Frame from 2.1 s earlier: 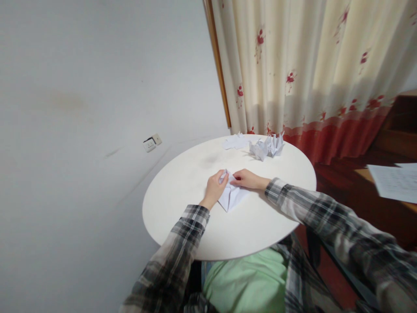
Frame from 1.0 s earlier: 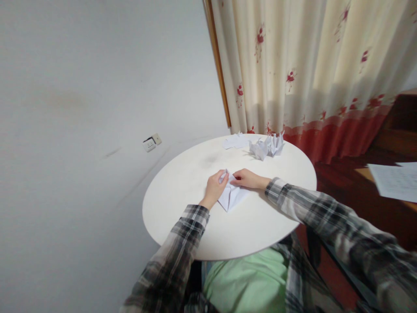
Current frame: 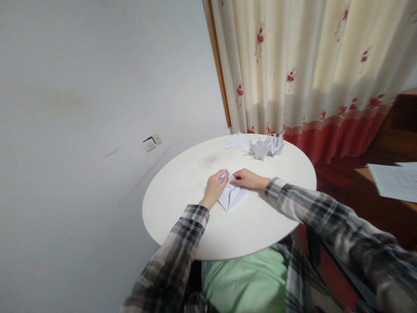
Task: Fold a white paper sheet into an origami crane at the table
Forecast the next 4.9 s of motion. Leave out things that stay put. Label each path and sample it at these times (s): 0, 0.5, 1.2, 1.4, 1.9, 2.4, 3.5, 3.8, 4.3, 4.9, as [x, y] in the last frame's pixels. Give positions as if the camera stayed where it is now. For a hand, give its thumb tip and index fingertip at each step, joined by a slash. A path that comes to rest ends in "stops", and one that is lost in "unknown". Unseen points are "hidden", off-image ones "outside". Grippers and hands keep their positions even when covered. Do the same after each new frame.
left hand: [228, 175]/[229, 175] [229, 176]/[229, 175] [229, 176]/[229, 175] [229, 176]/[229, 175] [229, 176]/[229, 174] [227, 174]/[228, 180] [223, 173]/[224, 169] [218, 179]/[221, 169] stops

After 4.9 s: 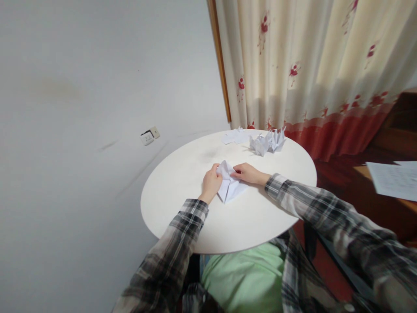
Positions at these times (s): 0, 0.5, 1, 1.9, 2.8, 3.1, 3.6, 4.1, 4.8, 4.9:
right hand: [231, 175]/[237, 178] [233, 172]/[230, 168] [234, 170]/[232, 166] [234, 170]/[232, 166] [234, 170]/[232, 167] [234, 171]/[233, 168] [234, 171]/[234, 170] [234, 170]/[235, 171] [236, 173]/[234, 166] [236, 171]/[235, 167]

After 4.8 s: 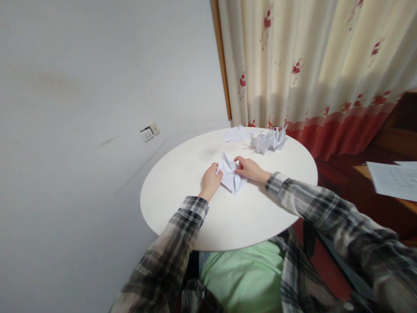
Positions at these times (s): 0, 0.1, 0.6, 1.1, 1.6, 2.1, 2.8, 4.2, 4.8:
right hand: [236, 171]/[234, 164] [236, 169]/[235, 165] [237, 172]/[236, 163] [234, 173]/[234, 174] [234, 177]/[230, 177] [233, 176]/[227, 176] [232, 177]/[227, 176] [230, 181]/[225, 180] [230, 181]/[226, 180]

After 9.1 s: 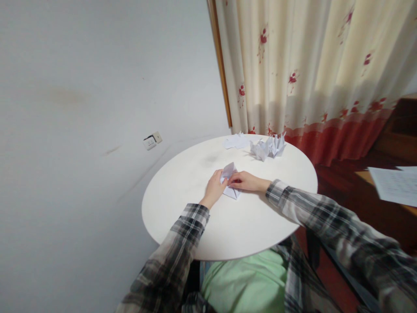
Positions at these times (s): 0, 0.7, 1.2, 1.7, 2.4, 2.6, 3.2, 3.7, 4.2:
left hand: [226, 179]/[225, 172] [224, 178]/[225, 172] [226, 179]/[227, 174] [226, 181]/[227, 174] [221, 177]/[218, 176] [221, 179]/[219, 176] [223, 177]/[225, 173] [225, 171]/[229, 176] [234, 183]/[228, 170]

